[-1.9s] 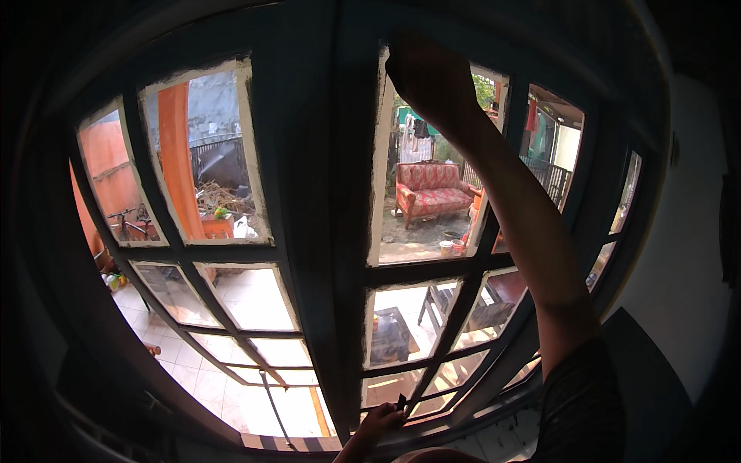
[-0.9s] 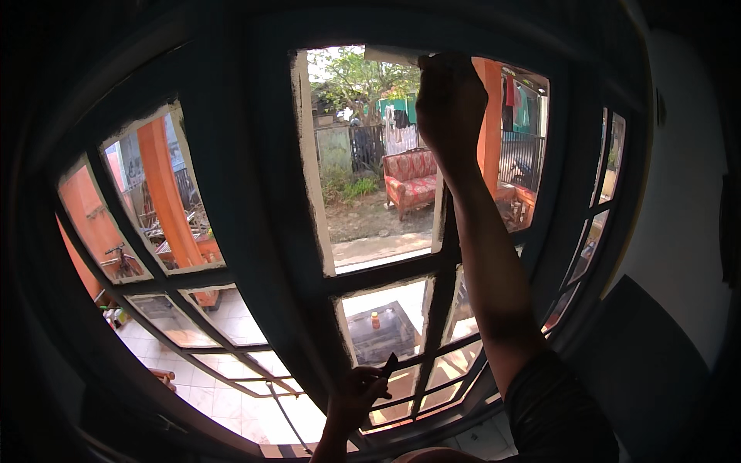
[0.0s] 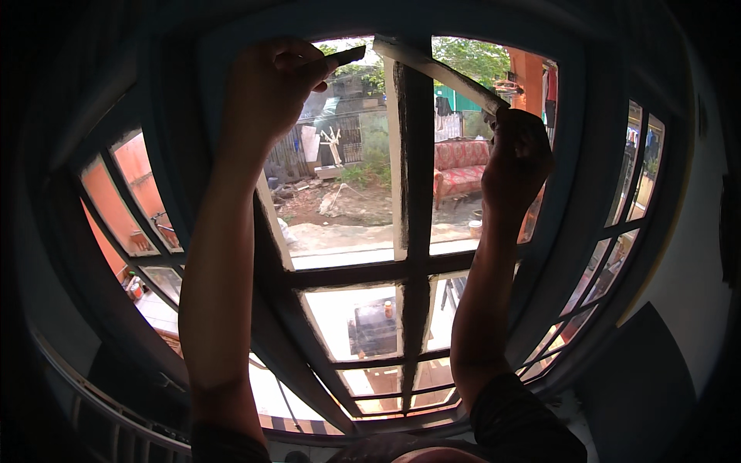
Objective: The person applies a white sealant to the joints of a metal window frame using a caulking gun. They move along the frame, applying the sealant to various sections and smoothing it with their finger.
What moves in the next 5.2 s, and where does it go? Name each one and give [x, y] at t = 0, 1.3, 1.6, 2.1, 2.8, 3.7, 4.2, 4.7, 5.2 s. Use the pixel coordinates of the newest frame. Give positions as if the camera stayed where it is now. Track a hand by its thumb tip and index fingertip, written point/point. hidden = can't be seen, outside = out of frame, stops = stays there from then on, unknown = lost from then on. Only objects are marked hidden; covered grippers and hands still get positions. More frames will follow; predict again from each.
flat metal cutter blade: [342, 58] [351, 40] [355, 36] [354, 36] [357, 38] [355, 36] [353, 39] [360, 39] [330, 55]
long masking tape strip: [442, 73] [454, 77] [460, 74] [461, 73] [457, 70] [462, 74] [464, 75] [464, 71] [422, 108]
left hand: [332, 65]/[321, 62] [330, 39]/[282, 14] [337, 32]/[287, 9] [334, 33]/[287, 6] [344, 34]/[311, 2] [340, 34]/[299, 2] [339, 36]/outside [342, 38]/[312, 8] [323, 58]/[265, 36]
right hand: [499, 115]/[498, 118] [510, 119]/[500, 111] [514, 116]/[504, 107] [520, 118]/[517, 110] [512, 116]/[498, 110] [517, 120]/[511, 113] [519, 121]/[509, 110] [511, 113]/[508, 95] [439, 169]/[444, 163]

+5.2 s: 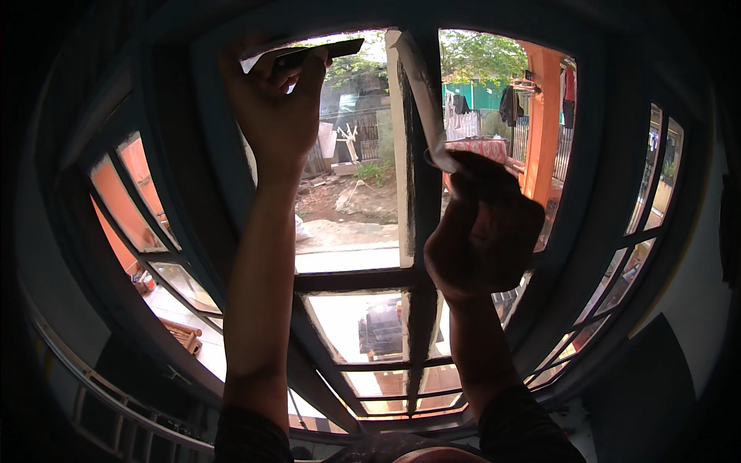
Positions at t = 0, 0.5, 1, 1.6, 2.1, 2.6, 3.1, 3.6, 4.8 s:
flat metal cutter blade: [330, 51] [303, 100] [301, 241] [329, 304] [341, 316] [358, 318] [385, 327] [420, 337] [412, 377]
long masking tape strip: [425, 106] [435, 249] [493, 128] [490, 81] [505, 73] [491, 67] [502, 63] [499, 63] [456, 186]
left hand: [322, 54]/[261, 34] [298, 111]/[233, 87] [296, 246]/[219, 203] [329, 308]/[278, 279] [340, 318]/[290, 287] [354, 319]/[316, 287] [384, 328]/[348, 291] [420, 340]/[389, 300] [409, 377]/[386, 338]
right hand: [445, 174]/[449, 168] [439, 190]/[443, 186] [414, 39]/[402, 17] [422, 32]/[404, 20] [440, 28]/[400, 18] [414, 31]/[415, 20] [435, 31]/[406, 19] [449, 23]/[423, 15] [439, 119]/[441, 103]

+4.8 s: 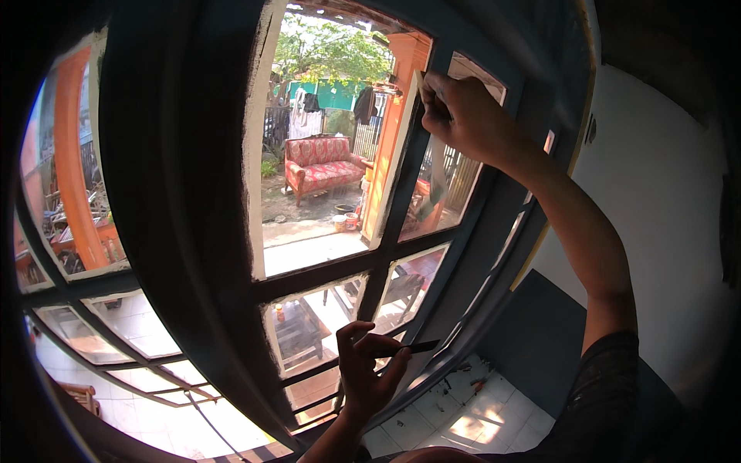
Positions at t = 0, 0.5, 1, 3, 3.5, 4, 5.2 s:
flat metal cutter blade: [412, 348] [351, 364] [335, 381] [333, 430] [335, 421] [332, 424] [398, 398]
long masking tape strip: [435, 174] [406, 222] [386, 272] [410, 239] [393, 250] [405, 239] [487, 336]
left hand: [407, 351]/[371, 324] [345, 367]/[304, 339] [327, 385]/[295, 364] [328, 433]/[307, 423] [330, 424]/[310, 412] [328, 427]/[307, 418] [392, 402]/[376, 386]
right hand: [426, 118]/[435, 107] [403, 227]/[407, 206] [390, 314]/[394, 295] [413, 218]/[392, 205] [407, 210]/[383, 202] [421, 218]/[418, 215] [498, 289]/[500, 278]

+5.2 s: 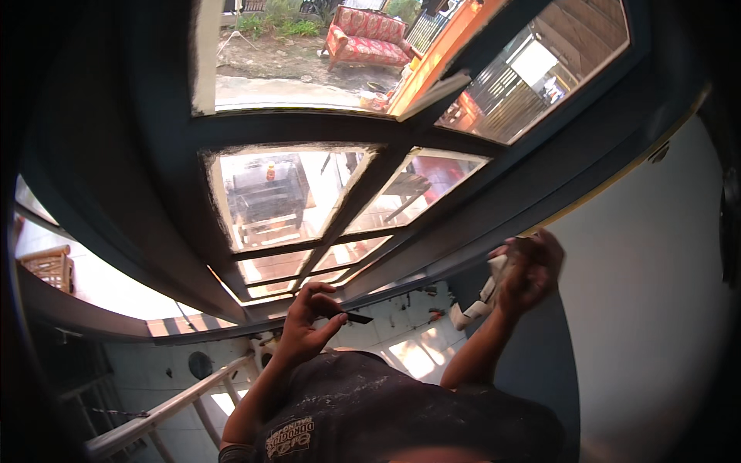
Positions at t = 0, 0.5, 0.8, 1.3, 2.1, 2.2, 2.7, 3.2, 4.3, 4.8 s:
flat metal cutter blade: [352, 317] [314, 329] [333, 334] [344, 321] [336, 313] [337, 312] [340, 315] [339, 317] [341, 323] [347, 326]
long masking tape strip: [483, 295] [435, 319] [464, 294] hidden hidden hidden hidden hidden hidden hidden
short masking tape strip: [435, 95] hidden hidden hidden [437, 87] [450, 67] [552, 23] [492, 113] [604, 4] [586, 198]
left hand: [343, 320]/[333, 294] [310, 330]/[302, 310] [331, 335]/[321, 315] [338, 322]/[325, 305] [333, 315]/[319, 300] [333, 314]/[321, 299] [335, 317]/[323, 302] [336, 318]/[323, 303] [337, 326]/[324, 310] [345, 327]/[334, 310]
right hand: [521, 246]/[529, 234] [455, 312]/[454, 313] [473, 281]/[482, 274] [416, 129]/[405, 116] [455, 97]/[439, 94] [468, 82]/[453, 78] [576, 48]/[577, 28] [480, 124]/[494, 84] [612, 20]/[618, 13] [599, 210]/[607, 190]

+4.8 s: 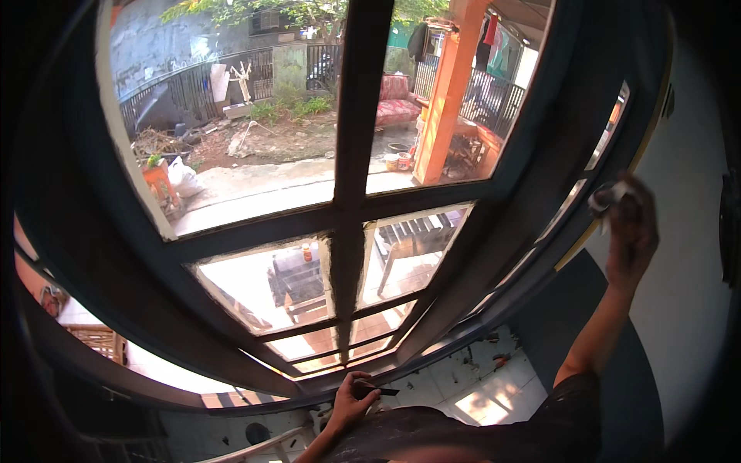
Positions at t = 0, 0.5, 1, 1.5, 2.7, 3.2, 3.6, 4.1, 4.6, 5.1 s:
flat metal cutter blade: [382, 391] [361, 401] [366, 397] [355, 403] [379, 392] [394, 397] [390, 412] [387, 377] [382, 370] [379, 364]
short masking tape strip: [607, 197] [445, 382] [506, 364] [538, 340] [440, 374] hidden hidden hidden hidden hidden
left hand: [379, 393]/[368, 377] [361, 400]/[356, 384] [366, 394]/[365, 377] [353, 401]/[347, 386] [379, 391]/[376, 374] [390, 398]/[376, 373] [382, 414]/[366, 390] outside outside outside
right hand: [619, 208]/[621, 178] [453, 378]/[448, 377] [510, 363]/[512, 357] [544, 339]/[546, 329] [433, 381]/[437, 375] [420, 402]/[415, 384] [400, 414]/[399, 412] [391, 381]/[391, 381] [384, 374]/[384, 373] [377, 395]/[381, 399]

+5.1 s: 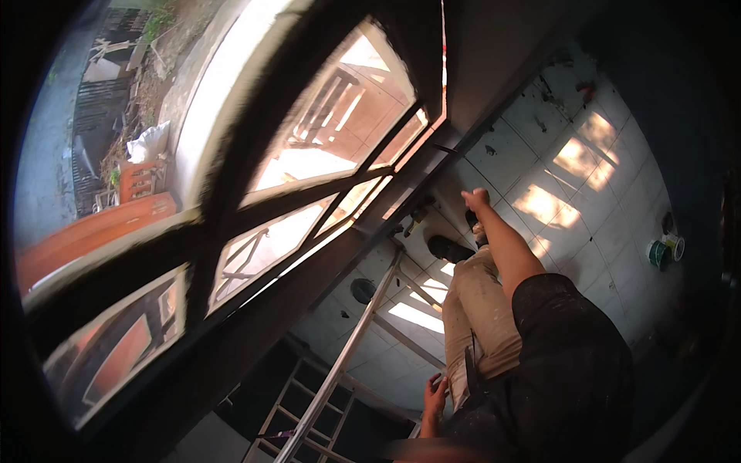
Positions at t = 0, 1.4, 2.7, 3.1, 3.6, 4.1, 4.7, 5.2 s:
left hand: [445, 378]/[440, 376] [265, 419]/[230, 395] [233, 444]/[225, 444] [239, 437]/[226, 434] [233, 434]/[222, 430] [232, 418]/[221, 408] [244, 403]/[228, 379] [248, 403]/[234, 376]
right hand: [461, 192]/[469, 195] [536, 222]/[544, 215] unknown

